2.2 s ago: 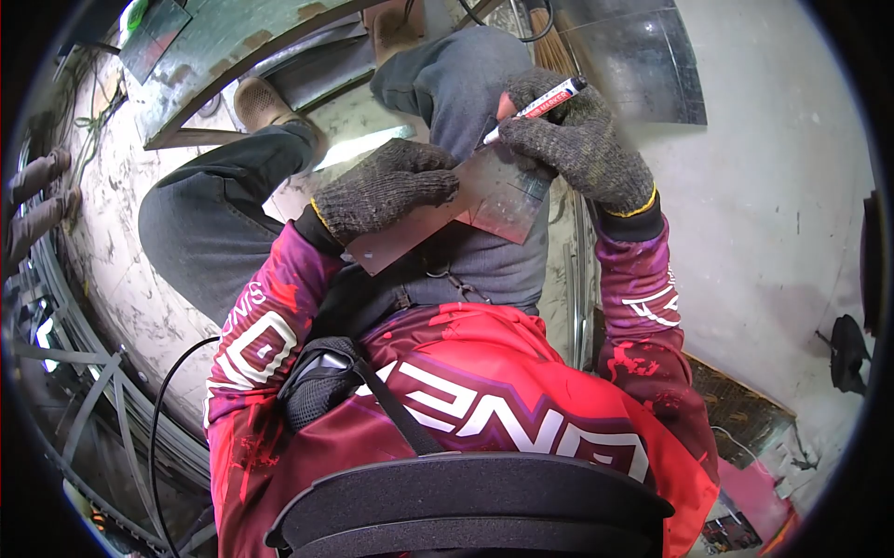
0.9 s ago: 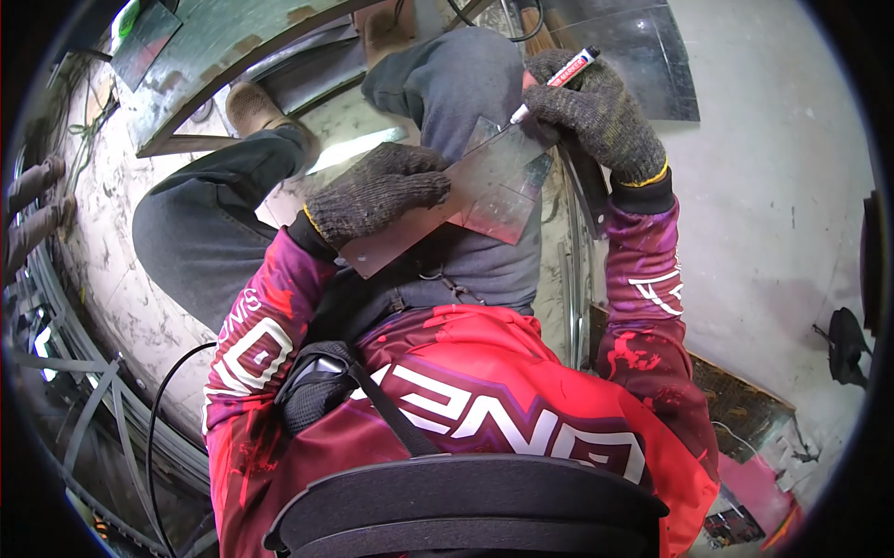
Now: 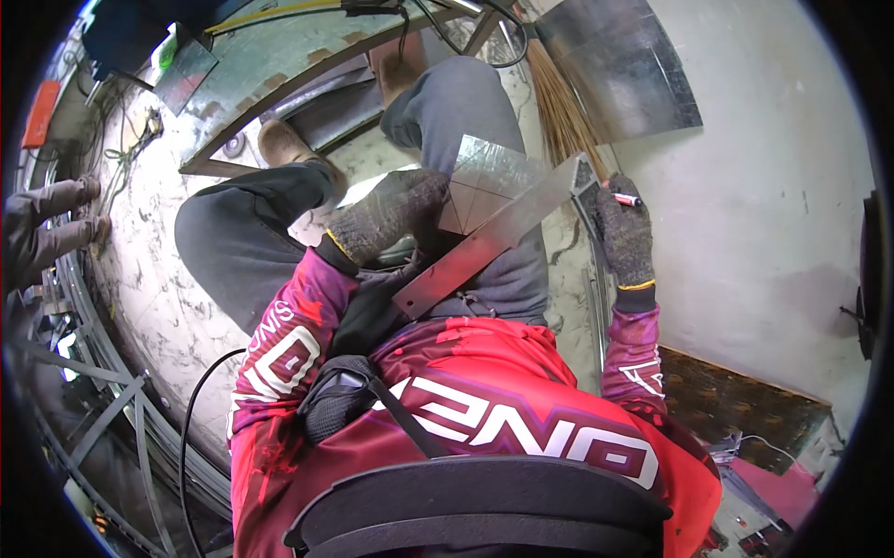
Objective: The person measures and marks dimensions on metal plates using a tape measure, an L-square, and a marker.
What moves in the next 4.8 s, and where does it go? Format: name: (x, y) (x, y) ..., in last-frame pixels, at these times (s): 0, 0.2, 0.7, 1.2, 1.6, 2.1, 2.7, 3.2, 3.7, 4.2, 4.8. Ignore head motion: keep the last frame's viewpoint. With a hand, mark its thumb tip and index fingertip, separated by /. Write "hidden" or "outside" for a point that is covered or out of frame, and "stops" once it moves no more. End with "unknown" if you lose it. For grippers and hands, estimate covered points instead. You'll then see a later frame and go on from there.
white marker pen: (626, 199) (625, 208) (625, 200) (600, 167) (584, 137) (581, 134) (577, 134) (576, 129) (581, 133) stops
steel L-square: (503, 230) (503, 237) (481, 203) (460, 166) (459, 126) (460, 142) (458, 152) (450, 159) (459, 163) stops
small square metal plate with crossed lines: (486, 188) (481, 177) (285, 78) (261, 58) (272, 56) (280, 57) (278, 69) hidden hidden hidden hidden
left hand: (439, 208)/(442, 198) (446, 206)/(444, 210) (251, 95)/(249, 97) (241, 67)/(211, 43) (277, 94)/(253, 78) (281, 97)/(264, 79) (275, 116)/(255, 65) unknown
right hand: (603, 204)/(601, 180) (600, 207)/(602, 198) (602, 184)/(602, 189) (574, 151)/(577, 157) (567, 117)/(575, 111) (570, 116)/(576, 109) (568, 119)/(575, 111) (567, 112)/(572, 107) (570, 115)/(577, 110) (571, 119)/(576, 110) (571, 124)/(577, 113)

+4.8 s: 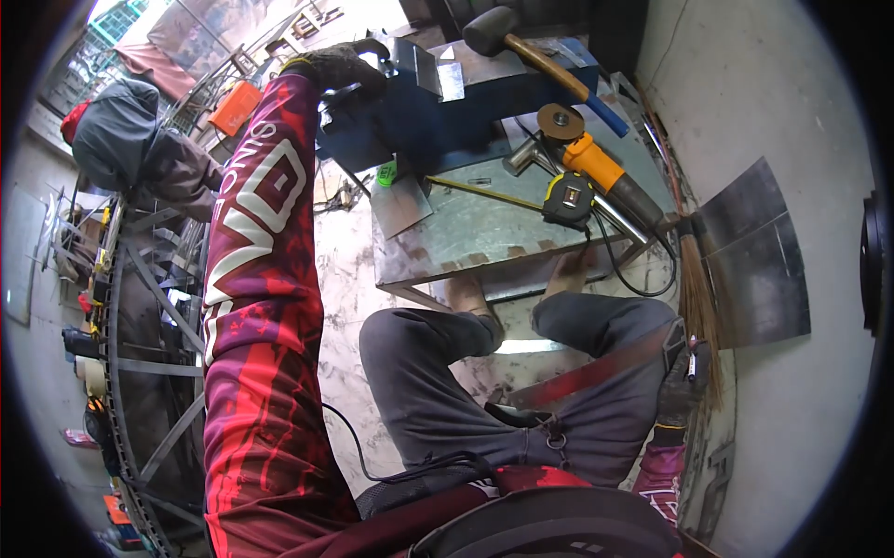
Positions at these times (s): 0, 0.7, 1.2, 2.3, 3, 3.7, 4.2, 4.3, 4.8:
white marker pen: (693, 364) (709, 357) (683, 411) (611, 233) (572, 193) (572, 205) (564, 197) (565, 198) (571, 216)
steel L-square: (594, 375) (612, 349) (574, 419) (560, 447) stops
small square metal plate: (401, 204) (401, 204) (397, 207) (463, 241) (456, 252) (473, 247) (476, 244) (471, 244) (471, 234)
yellow and black tape measure: (568, 198) (568, 198) (568, 198) (568, 198) (558, 197) (552, 210) (543, 204) (544, 205) (550, 225)
left hand: (384, 64)/(376, 26) (386, 64)/(368, 22) (428, 245)/(419, 219) (443, 231)/(437, 220) (448, 288)/(452, 263) (467, 266)/(457, 245) (460, 264)/(449, 250) (454, 256)/(444, 240) (466, 262)/(461, 230)
right hand: (687, 353)/(696, 342) (698, 344)/(705, 337) (670, 405)/(678, 388) (600, 240)/(600, 204) (556, 208)/(567, 167) (552, 227)/(561, 185) (546, 217)/(547, 177) (548, 221)/(549, 181) (554, 238)/(555, 199)

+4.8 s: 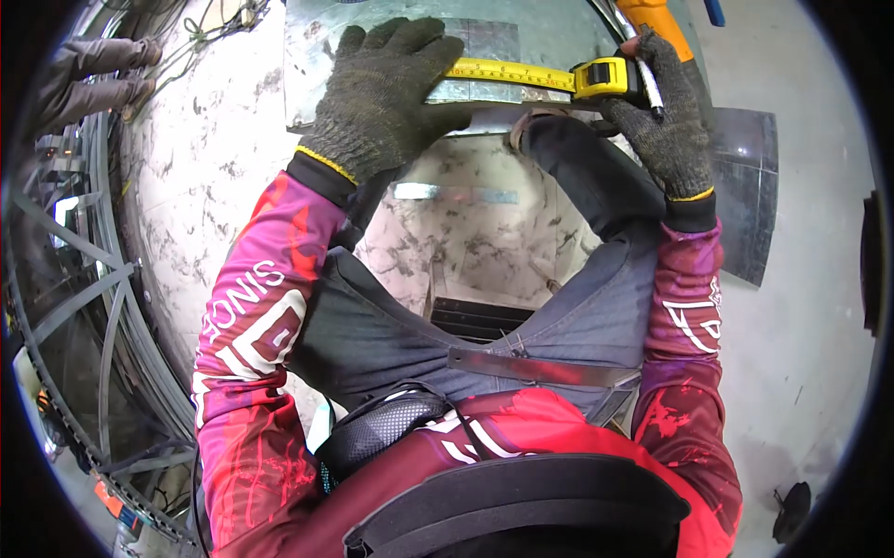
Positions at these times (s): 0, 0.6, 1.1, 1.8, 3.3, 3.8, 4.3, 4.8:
white marker pen: (648, 84) (644, 89) (546, 102) (622, 92) (610, 55) (608, 47) (597, 46) (527, 54)
small square metal plate: (475, 53) (469, 49) (469, 49) (469, 49) (483, 35) (471, 18) (457, 24) (457, 24)
yellow and black tape measure: (603, 78) (606, 81) (637, 81) (599, 91) (597, 55) (593, 47) (588, 45) (616, 44)
left hand: (451, 99)/(453, 43) (435, 81)/(438, 53) (431, 80)/(435, 59) (431, 75)/(422, 70) (465, 88)/(469, 22) (446, 57)/(430, 32) (436, 54)/(415, 51) (445, 51)/(424, 44)
right hand: (610, 100)/(629, 48) (621, 101)/(627, 45) (533, 100)/(522, 48) (598, 97)/(605, 50) (589, 64)/(595, 13) (589, 59)/(588, 7) (569, 39)/outside (503, 57)/(505, 19)

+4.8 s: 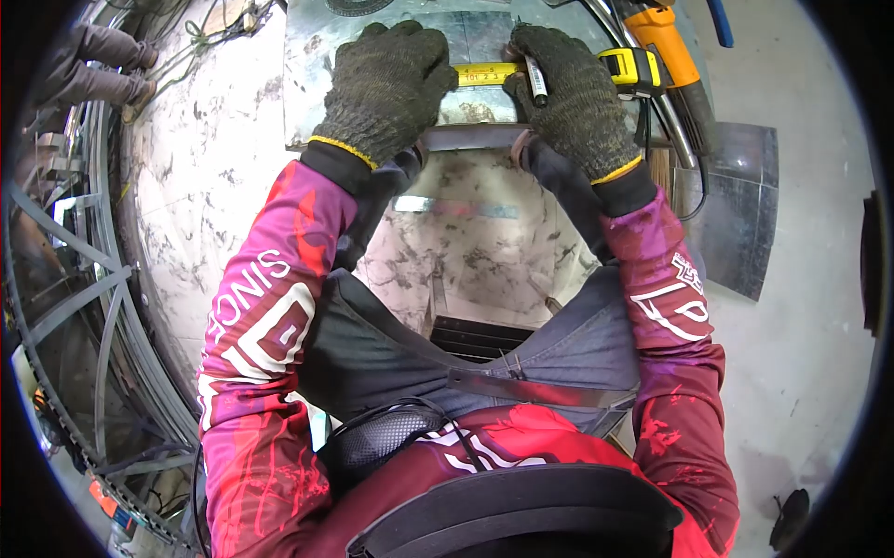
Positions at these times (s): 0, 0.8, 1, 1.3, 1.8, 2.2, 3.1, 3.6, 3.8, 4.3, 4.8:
white marker pen: (535, 75) (525, 79) (524, 81) (521, 83) (518, 82) (520, 83) (531, 82) (561, 64) (560, 78) (564, 75) (549, 94)
right hand: (511, 78)/(514, 39) (504, 78)/(510, 42) (503, 77)/(510, 44) (504, 79)/(509, 46) (502, 78)/(505, 47) (503, 79)/(504, 45) (503, 77)/(501, 48) (530, 55)/(527, 53) (517, 71)/(523, 64) (522, 70)/(518, 57) (493, 113)/(496, 91)

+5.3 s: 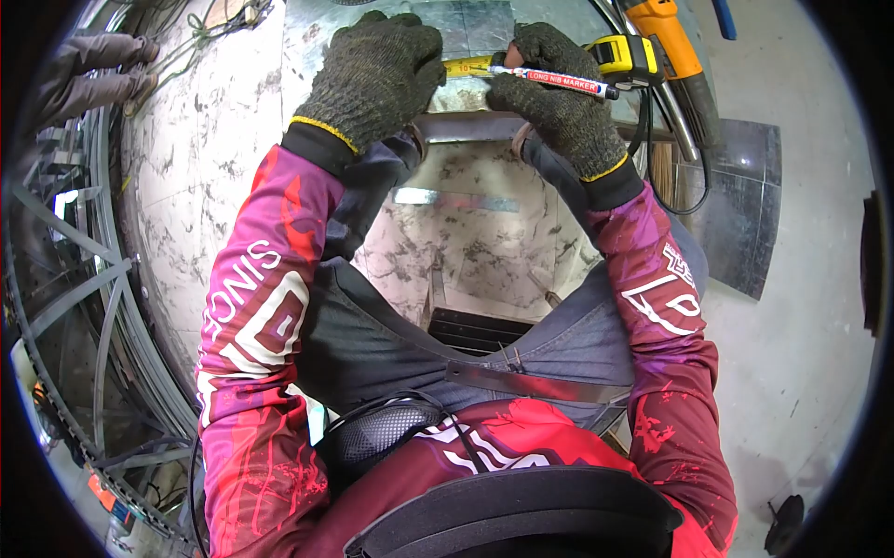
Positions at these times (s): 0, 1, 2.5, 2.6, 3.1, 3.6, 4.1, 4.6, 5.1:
white marker pen: (550, 80) (542, 86) (528, 96) (528, 96) (549, 93) stops
right hand: (494, 102)/(496, 82) (487, 101)/(492, 65) (480, 102)/(492, 76) (480, 103)/(492, 77) (499, 104)/(501, 72) (498, 101)/(507, 60) stops

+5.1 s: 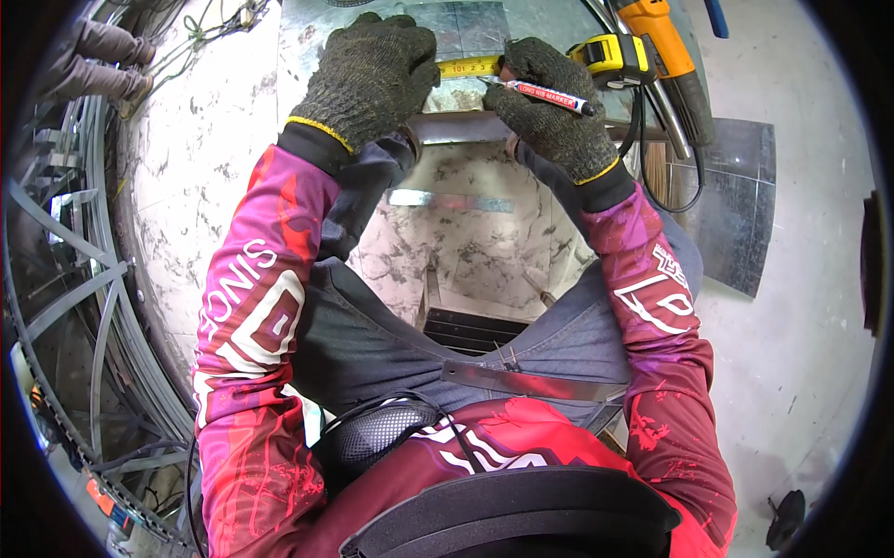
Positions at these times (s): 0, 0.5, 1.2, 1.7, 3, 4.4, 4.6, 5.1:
white marker pen: (541, 93) (541, 93) (539, 94) (539, 94) hidden (623, 429) (624, 410) (628, 398)
small square metal plate: (458, 33) (458, 33) (458, 33) (458, 33) (458, 33) (458, 33) (453, 39) (442, 54)
yellow and black tape measure: (613, 59) (613, 59) (613, 59) (613, 59) (613, 59) (618, 41) outside outside
right hand: (491, 100)/(499, 58) (493, 100)/(500, 57) (490, 102)/(498, 62) (488, 102)/(497, 61) outside (598, 420)/(637, 400) (597, 405)/(635, 388) (602, 394)/(634, 377)

